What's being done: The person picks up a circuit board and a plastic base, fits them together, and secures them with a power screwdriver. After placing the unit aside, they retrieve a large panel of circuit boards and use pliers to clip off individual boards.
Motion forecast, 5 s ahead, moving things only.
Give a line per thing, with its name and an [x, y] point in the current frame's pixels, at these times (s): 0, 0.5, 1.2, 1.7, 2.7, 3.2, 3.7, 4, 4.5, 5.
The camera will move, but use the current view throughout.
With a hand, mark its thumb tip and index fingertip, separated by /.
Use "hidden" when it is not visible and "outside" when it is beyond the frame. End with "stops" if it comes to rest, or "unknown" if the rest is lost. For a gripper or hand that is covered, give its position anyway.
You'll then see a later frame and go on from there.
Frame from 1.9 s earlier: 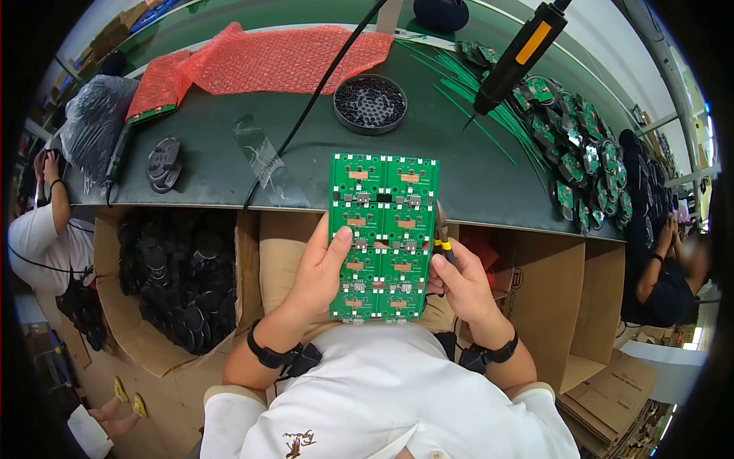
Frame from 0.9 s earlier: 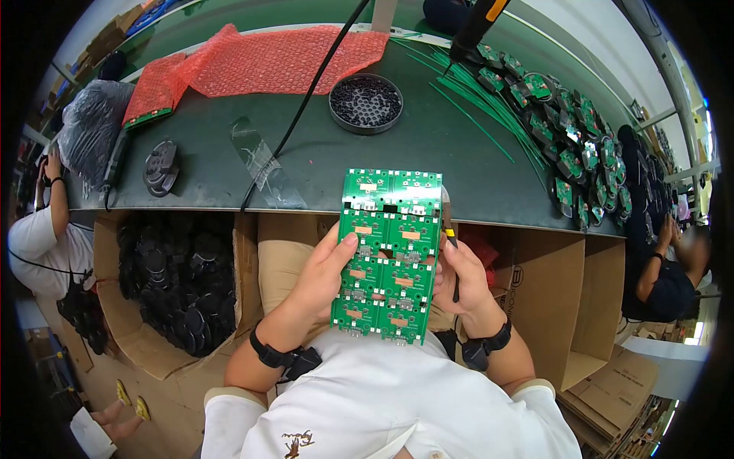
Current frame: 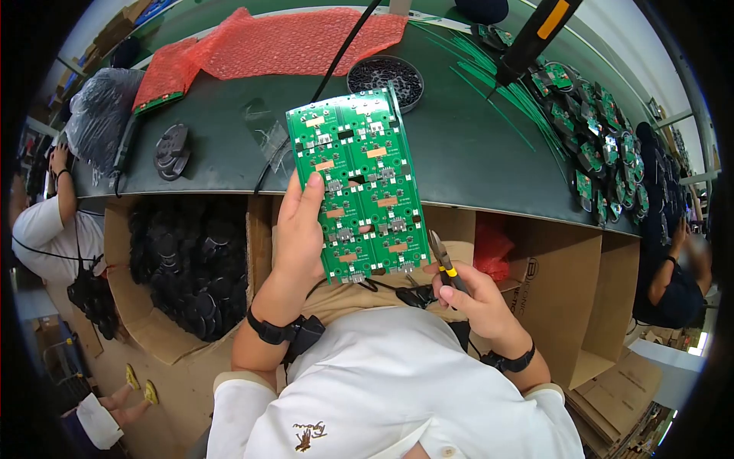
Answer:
green circuit board panel: [361, 187] [362, 187] [375, 194] [382, 228] [439, 201] [424, 199] [423, 198] [423, 198] [420, 203] [417, 204]
pliers with black and yellow handles: [446, 266] [447, 267] [484, 252] [544, 168] [485, 242] [476, 271] [475, 274] [473, 275] [473, 286] [469, 272]
thin green edge strip: [413, 172] [414, 168] [448, 132] [504, 120] stops
left hand: [318, 172]/[335, 154] [321, 174]/[336, 153] [346, 187]/[355, 171] [350, 232]/[374, 209] [419, 249]/[403, 201] [406, 242]/[384, 202] [404, 241]/[383, 200] [403, 240]/[382, 200] [381, 218]/[388, 211] [380, 217]/[385, 207]
right hand: [441, 289]/[429, 272] [438, 289]/[429, 278] [493, 275]/[468, 275] [544, 190]/[554, 170] [451, 276]/[453, 246] [462, 294]/[457, 278] [463, 298]/[459, 281] [461, 300]/[457, 286] [466, 311]/[458, 301] [458, 297]/[454, 285]

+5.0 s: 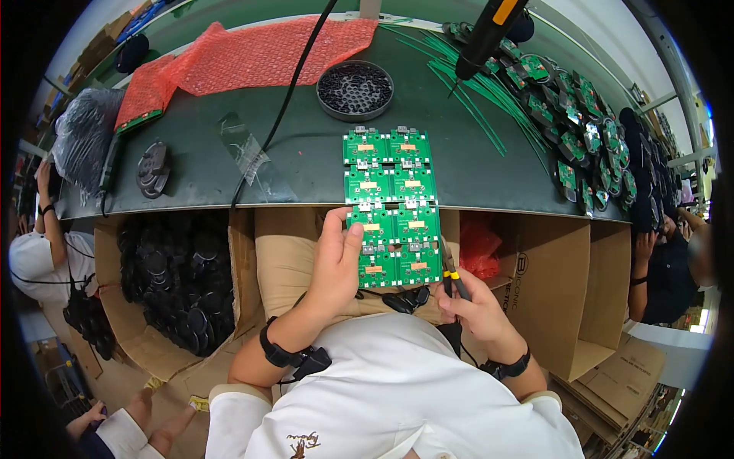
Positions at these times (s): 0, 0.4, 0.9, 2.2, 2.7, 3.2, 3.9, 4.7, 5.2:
green circuit board panel: [392, 208] [390, 213] [384, 218] [380, 220] [378, 227] [377, 231] [379, 236] [361, 166] [377, 90]
pliers with black and yellow handles: [451, 272] [447, 268] [448, 278] [444, 254] [441, 214] [438, 223] [439, 226] [428, 151] [438, 77]
left hand: [356, 223]/[361, 213] [351, 225]/[358, 216] [338, 211]/[358, 210] [330, 207]/[351, 209] [330, 215]/[349, 220] [334, 219]/[346, 231] [342, 215]/[343, 177] [317, 150]/[325, 138] [330, 29]/[327, 41]
right hand: [441, 298]/[437, 287] [437, 293]/[436, 281] [439, 311]/[423, 292] [428, 288]/[412, 256] [434, 249]/[424, 226] [429, 256]/[421, 236] [427, 260]/[416, 237] [419, 186]/[407, 161] [430, 112]/[426, 94]

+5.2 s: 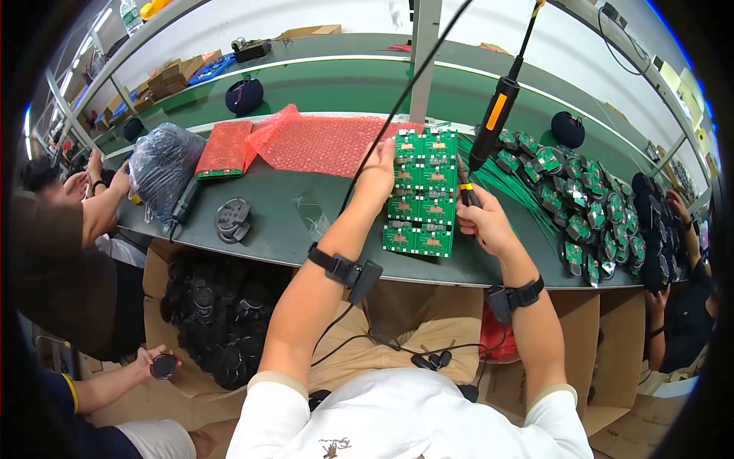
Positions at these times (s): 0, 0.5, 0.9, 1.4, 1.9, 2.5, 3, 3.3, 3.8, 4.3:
green circuit board panel: [422, 193] [422, 195] [422, 196] [429, 205] [416, 196] [422, 200] [413, 192] [418, 198] [426, 215] [423, 204]
pliers with black and yellow handles: [466, 185] [468, 178] [468, 179] [466, 181] [460, 194] [457, 202] [456, 209] [459, 211] [467, 207] [468, 205]
small green circuit board pieces: hidden hidden hidden hidden hidden hidden hidden [418, 160] [361, 144] [351, 156]
left hand: [391, 141]/[387, 147] [391, 141]/[392, 146] [389, 139]/[390, 146] [396, 137]/[407, 148] [384, 136]/[382, 148] [392, 140]/[394, 148] [378, 135]/[371, 151] [388, 139]/[387, 148] [343, 135]/[316, 134] [397, 168]/[386, 171]
right hand: [459, 211]/[457, 198] [461, 203]/[458, 189] [460, 202]/[456, 188] [456, 206]/[450, 191] [453, 219]/[449, 207] [448, 230]/[436, 210] [452, 236]/[448, 223] [452, 236]/[448, 223] [460, 231]/[460, 220] [460, 231]/[457, 214]

